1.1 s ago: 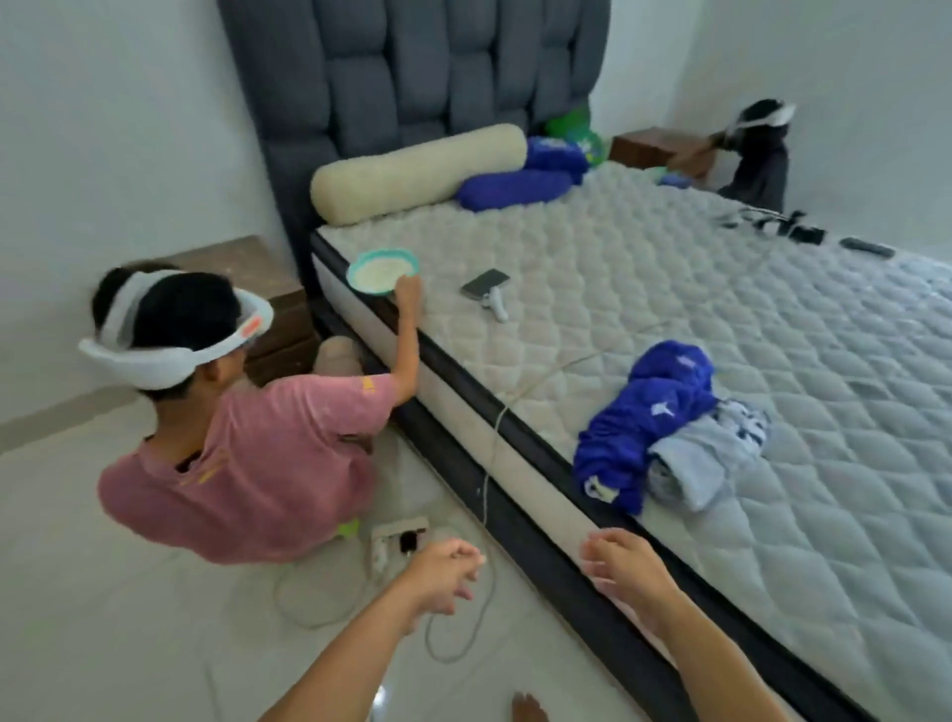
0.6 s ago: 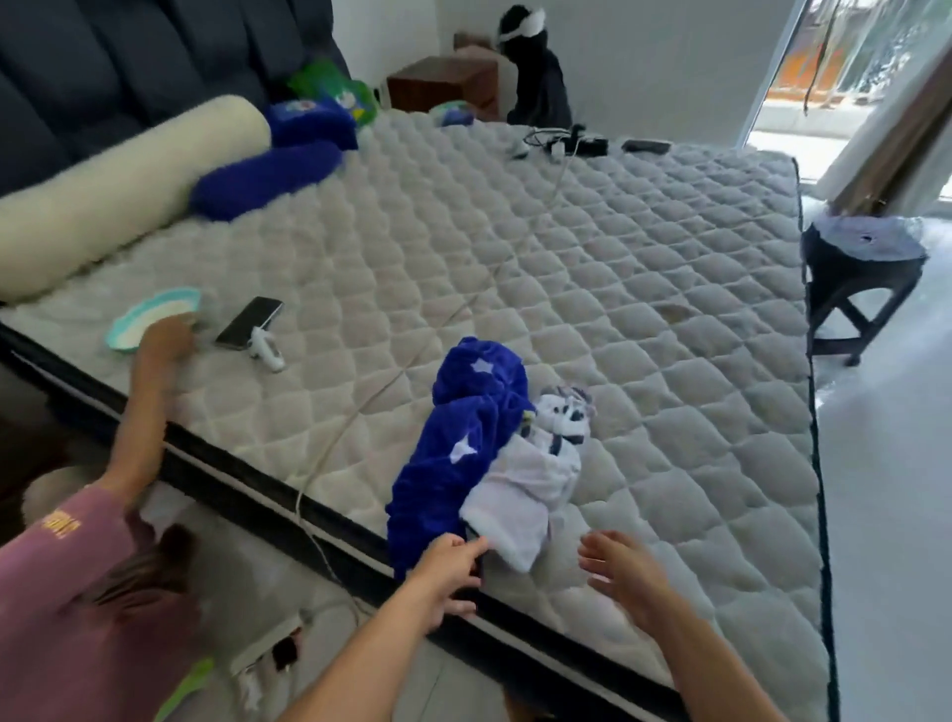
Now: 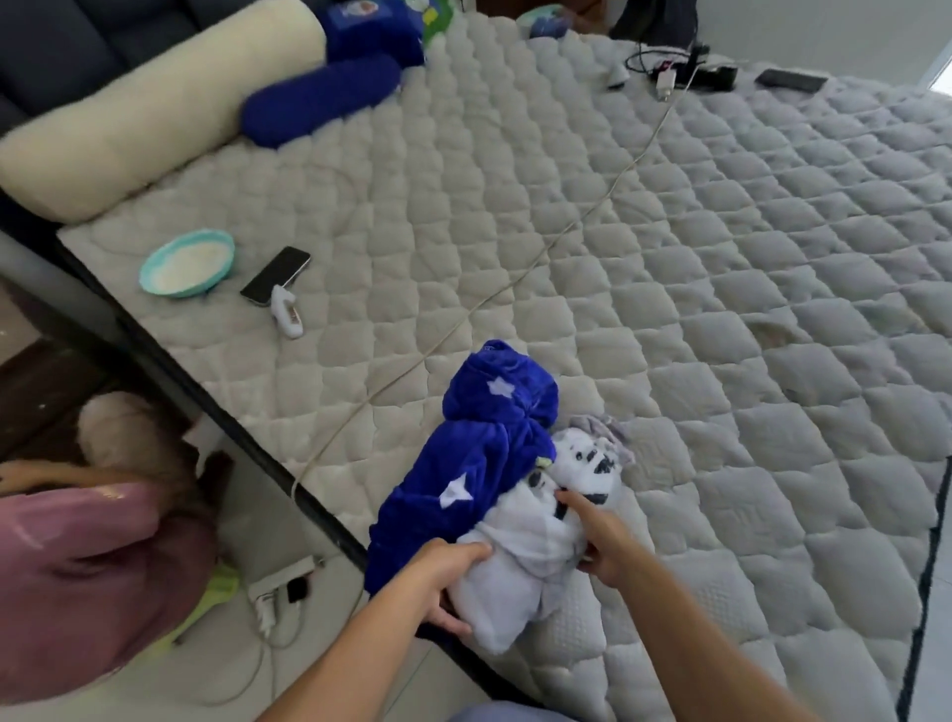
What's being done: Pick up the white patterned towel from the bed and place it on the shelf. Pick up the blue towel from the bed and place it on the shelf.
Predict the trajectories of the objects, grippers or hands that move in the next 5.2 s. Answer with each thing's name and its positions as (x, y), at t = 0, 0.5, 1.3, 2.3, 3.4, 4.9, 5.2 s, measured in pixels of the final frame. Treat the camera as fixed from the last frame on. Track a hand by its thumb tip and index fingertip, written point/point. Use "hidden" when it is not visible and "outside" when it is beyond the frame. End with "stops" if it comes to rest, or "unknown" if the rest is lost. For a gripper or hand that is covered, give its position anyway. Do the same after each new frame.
white patterned towel: (538, 530) (543, 541) outside hidden hidden hidden hidden
left hand: (497, 551)/(470, 559) (497, 572)/(475, 563) outside unknown
right hand: (551, 496)/(560, 518) (562, 517)/(555, 520) outside unknown

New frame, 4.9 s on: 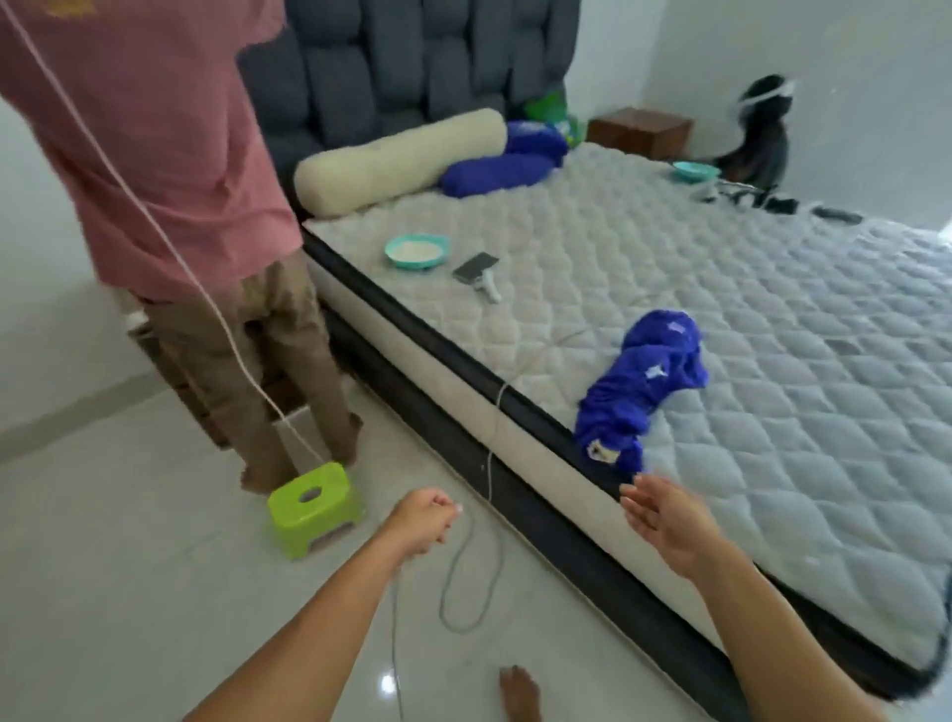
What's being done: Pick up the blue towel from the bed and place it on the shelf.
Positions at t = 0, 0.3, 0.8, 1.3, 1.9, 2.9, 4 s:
blue towel with white stars: (640, 387) (640, 387) (663, 351) (673, 362) (654, 355) outside hidden
left hand: (456, 508)/(452, 516) (600, 470)/(592, 472) (611, 384)/(598, 391) (631, 386)/(609, 418) (614, 405)/(610, 402) outside unknown
right hand: (634, 485)/(630, 481) (725, 517)/(715, 515) (664, 343)/(660, 335) (655, 356)/(678, 368) (651, 368)/(656, 367) outside unknown

